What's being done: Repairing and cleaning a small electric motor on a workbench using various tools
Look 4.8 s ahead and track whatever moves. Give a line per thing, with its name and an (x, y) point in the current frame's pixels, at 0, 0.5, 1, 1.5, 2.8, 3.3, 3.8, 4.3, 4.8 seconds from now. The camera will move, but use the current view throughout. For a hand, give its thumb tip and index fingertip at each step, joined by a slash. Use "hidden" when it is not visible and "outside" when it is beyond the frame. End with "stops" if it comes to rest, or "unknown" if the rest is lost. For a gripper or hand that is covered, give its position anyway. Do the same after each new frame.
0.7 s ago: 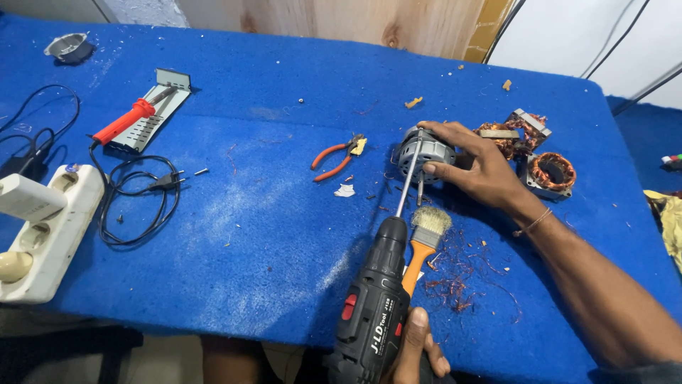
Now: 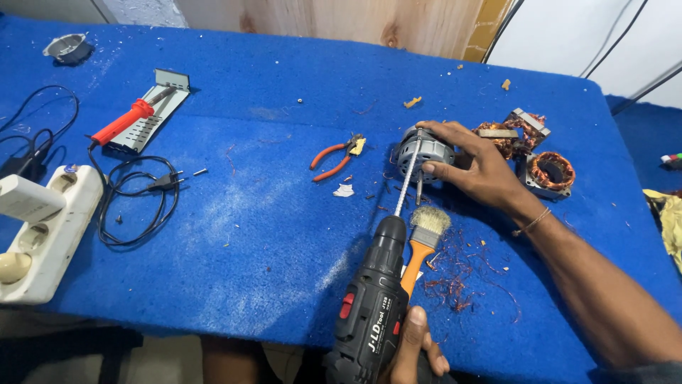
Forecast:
black cordless drill: hidden (372, 302) (373, 302) (371, 304) (370, 298) (371, 301) (259, 272) (250, 234) (246, 233)
silver electric motor: (424, 156) (424, 156) (424, 156) (423, 156) (424, 155) (426, 155) (429, 163) (439, 153) (463, 142)
right hand: (424, 166)/(421, 119) (426, 168)/(421, 125) (425, 168)/(420, 127) (423, 170)/(416, 129) (422, 172)/(423, 125) (427, 171)/(423, 125) (432, 177)/(423, 137) (433, 175)/(437, 131) (501, 128)/(471, 111)

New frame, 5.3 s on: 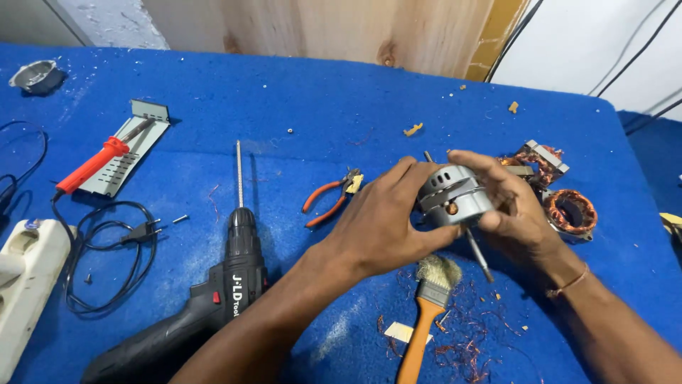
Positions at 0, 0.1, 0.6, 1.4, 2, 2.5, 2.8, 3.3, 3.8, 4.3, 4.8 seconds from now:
silver electric motor: (454, 196) (446, 199) (436, 190) (439, 190) (441, 192) (442, 196) (436, 203) stops
left hand: (458, 229)/(439, 178) (444, 230)/(443, 172) (306, 147)/(310, 138) (163, 220)/(172, 214) (402, 176)/(408, 160) (441, 211)/(445, 199) (436, 221)/(444, 213) (437, 225)/(446, 221) (436, 228)/(441, 218) (435, 223)/(438, 215) (437, 221)/(434, 219)
right hand: (486, 217)/(454, 155) (459, 234)/(444, 162) (429, 214)/(441, 156) (427, 214)/(443, 158) (433, 215)/(443, 155) (430, 228)/(445, 164) (424, 235)/(434, 173) (425, 239)/(432, 174) (424, 240)/(446, 194) (425, 239)/(449, 204) (427, 241)/(448, 204)

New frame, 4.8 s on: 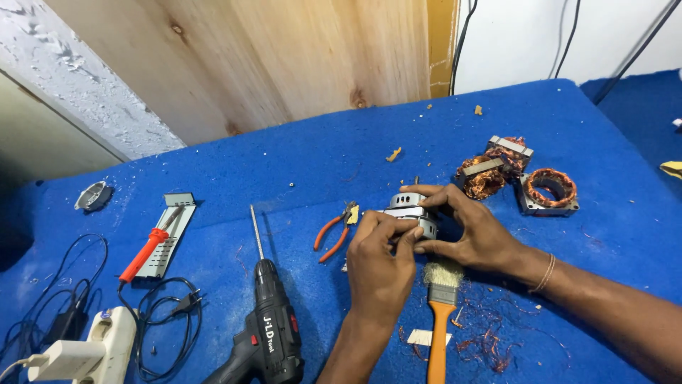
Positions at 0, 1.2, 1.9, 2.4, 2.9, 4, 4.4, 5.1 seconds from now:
silver electric motor: (412, 214) (411, 223) (411, 223) (409, 225) (406, 227) (396, 235) (401, 232) (404, 228)
left hand: (418, 230)/(415, 229) (417, 242)/(413, 212) (418, 235)/(414, 216) (414, 235)/(410, 220) (416, 232)/(406, 224) (411, 239)/(391, 232) (412, 238)/(395, 228) (415, 232)/(403, 224)
right hand: (417, 249)/(424, 212) (420, 257)/(404, 203) (421, 254)/(406, 214) (421, 259)/(408, 216) (429, 241)/(412, 219) (304, 189)/(296, 190) (304, 170)/(296, 163) (415, 209)/(411, 207)

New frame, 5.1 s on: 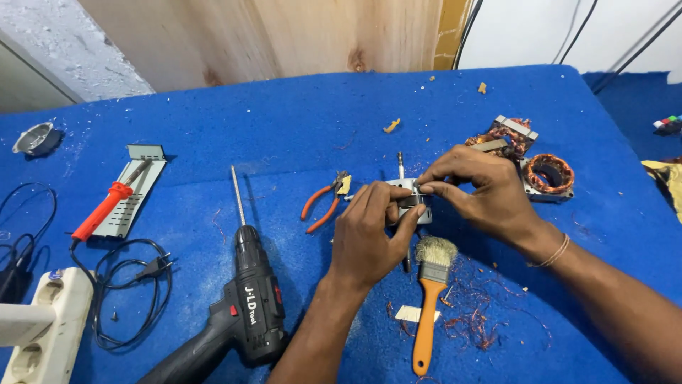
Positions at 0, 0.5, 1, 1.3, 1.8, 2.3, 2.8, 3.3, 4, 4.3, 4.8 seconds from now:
right hand: (421, 182)/(418, 179) (423, 182)/(417, 183) (421, 185)/(416, 184) (424, 185)/(417, 185) (425, 192)/(416, 182) (429, 190)/(420, 185) (429, 192)/(415, 185) (426, 192)/(416, 187) (434, 191)/(417, 189) (427, 192)/(415, 184) (428, 193)/(417, 186)

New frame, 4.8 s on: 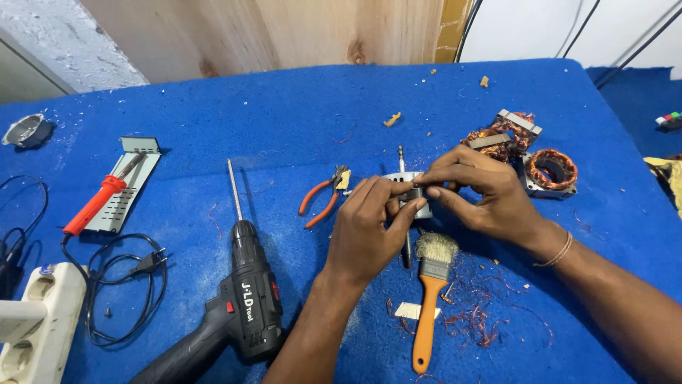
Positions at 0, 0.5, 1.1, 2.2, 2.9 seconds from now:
left hand: (419, 199)/(410, 188) (419, 200)/(411, 189) (420, 201)/(413, 188) (413, 189)/(408, 186) (301, 336)/(233, 255)
right hand: (429, 187)/(418, 181) (427, 185)/(419, 181) (428, 185)/(420, 181) (428, 201)/(421, 181) (423, 206)/(418, 181)

